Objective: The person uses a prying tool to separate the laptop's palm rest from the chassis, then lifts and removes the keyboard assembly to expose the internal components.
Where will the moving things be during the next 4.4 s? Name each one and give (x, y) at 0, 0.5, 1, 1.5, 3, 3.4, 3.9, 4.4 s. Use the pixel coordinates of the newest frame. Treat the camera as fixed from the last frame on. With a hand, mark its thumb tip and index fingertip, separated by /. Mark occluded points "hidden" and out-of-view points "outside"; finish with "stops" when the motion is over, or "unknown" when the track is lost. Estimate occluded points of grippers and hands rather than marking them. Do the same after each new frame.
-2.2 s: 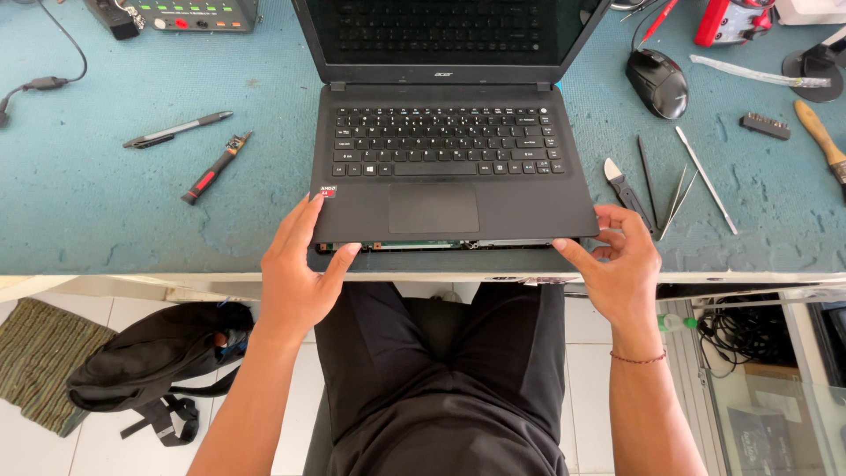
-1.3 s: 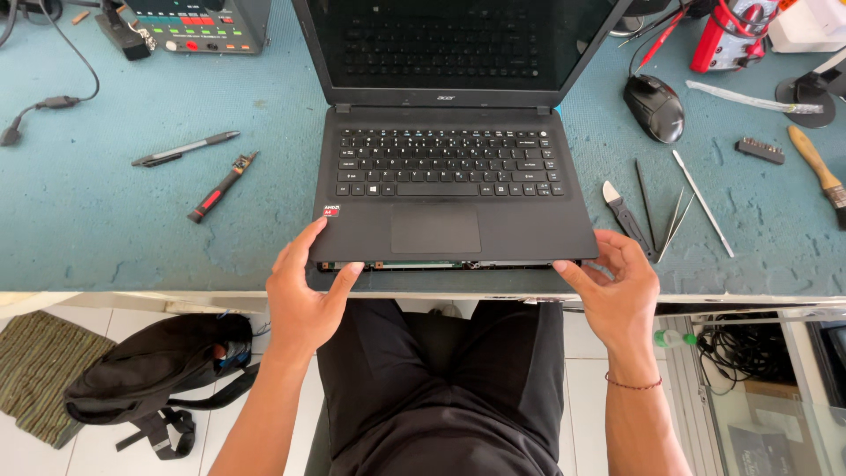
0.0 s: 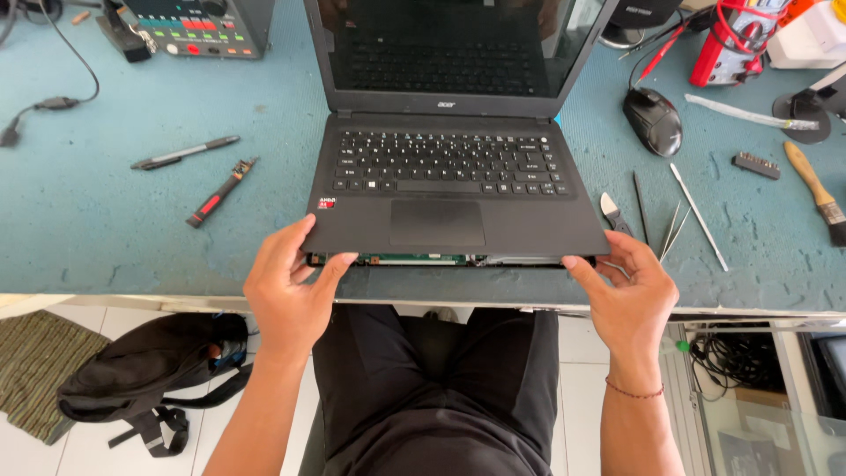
left hand: (348, 253)/(306, 218) (348, 250)/(304, 219) (348, 249)/(305, 221) (347, 246)/(303, 218) (349, 256)/(306, 228) (350, 261)/(307, 231) (353, 268)/(312, 237) (348, 250)/(306, 220)
right hand: (565, 262)/(607, 237) (565, 259)/(617, 238) (582, 262)/(622, 266) (427, 299)/(437, 261) (425, 273)/(437, 322) (505, 289)/(507, 289) (561, 285)/(598, 262) (588, 260)/(612, 243)

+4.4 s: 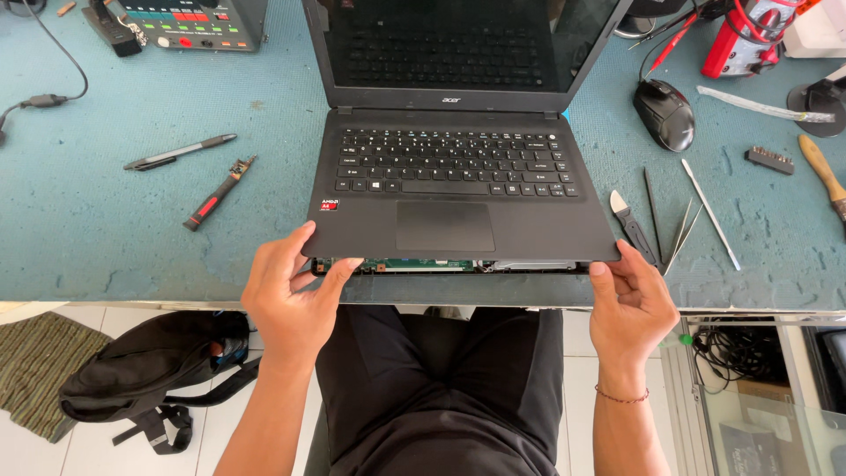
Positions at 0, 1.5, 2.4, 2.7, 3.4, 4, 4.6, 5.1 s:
black keyboard and palm rest assembly: (457, 182) (454, 152) (455, 188) (454, 194) (454, 191) (459, 185) (464, 173) (465, 173)
left hand: (352, 255)/(308, 225) (344, 188)/(288, 164) (355, 267)/(309, 240) (358, 277)/(317, 248) (359, 275)/(319, 242) (353, 264)/(343, 237) (347, 240)/(317, 210) (348, 241)/(324, 215)
right hand: (599, 263)/(624, 245) (635, 194)/(641, 209) (594, 268)/(605, 270) (583, 278)/(595, 277) (588, 274)/(609, 268) (599, 265)/(622, 259) (619, 245)/(640, 233) (619, 242)/(641, 233)

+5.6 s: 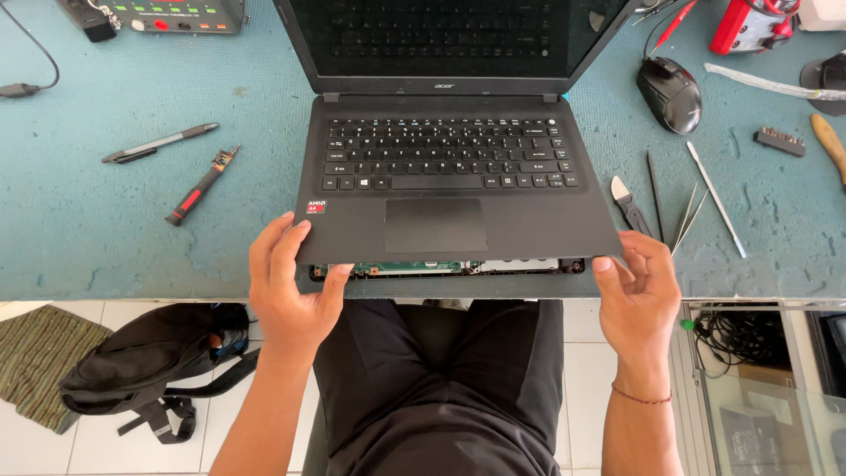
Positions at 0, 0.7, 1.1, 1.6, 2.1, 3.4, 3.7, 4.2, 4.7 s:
black keyboard and palm rest assembly: (449, 176) (454, 166) (456, 147) (454, 123) (458, 115) (454, 108) (455, 109) (456, 110) (453, 117)
left hand: (348, 262)/(305, 226) (345, 237)/(294, 205) (333, 204)/(273, 169) (326, 160)/(252, 132) (326, 141)/(265, 131) (324, 124)/(284, 149) (327, 127)/(286, 151) (325, 128)/(286, 152) (328, 139)/(289, 160)
right hand: (600, 253)/(617, 243) (626, 241)/(632, 232) (639, 212)/(640, 215) (634, 196)/(645, 208) (607, 206)/(630, 206) (474, 173)/(473, 170) (471, 174)/(470, 172) (454, 177)/(452, 179) (450, 184)/(459, 192)

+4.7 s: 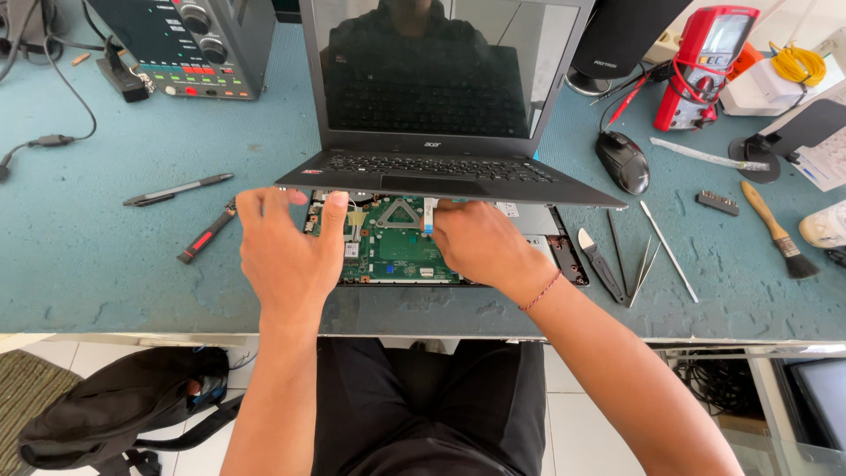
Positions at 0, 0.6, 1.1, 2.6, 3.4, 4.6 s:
black keyboard and palm rest assembly: (443, 176) (445, 173) (447, 171) (448, 168) (442, 205) (440, 230)
left hand: (339, 191)/(303, 206) (338, 189)/(304, 205) (336, 184)/(301, 201) (339, 169)/(302, 199) (349, 254)/(303, 237) (351, 307)/(306, 264)
right hand: (439, 231)/(447, 238) (439, 234)/(451, 244) (436, 236)/(452, 242) (447, 210)/(448, 210) (548, 278)/(555, 273) (577, 295)/(578, 281)

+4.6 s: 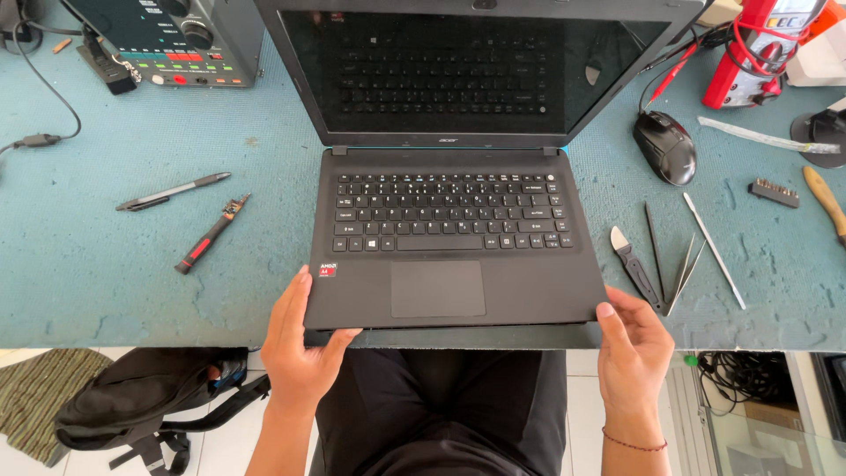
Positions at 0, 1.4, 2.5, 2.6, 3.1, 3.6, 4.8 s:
black keyboard and palm rest assembly: (452, 237) (447, 240) (452, 243) (455, 242) (455, 278) (456, 272) (386, 320)
left hand: (355, 325)/(304, 279) (307, 303)/(296, 279) (311, 314)/(303, 273) (313, 313)/(304, 271) (312, 353)/(306, 311) (309, 341)/(307, 300) (187, 334)/(215, 212)
right hand: (606, 307)/(607, 290) (584, 252)/(584, 244) (588, 279)/(601, 261) (589, 279)/(601, 261) (590, 317)/(602, 297) (575, 327)/(603, 292) (613, 389)/(624, 382)

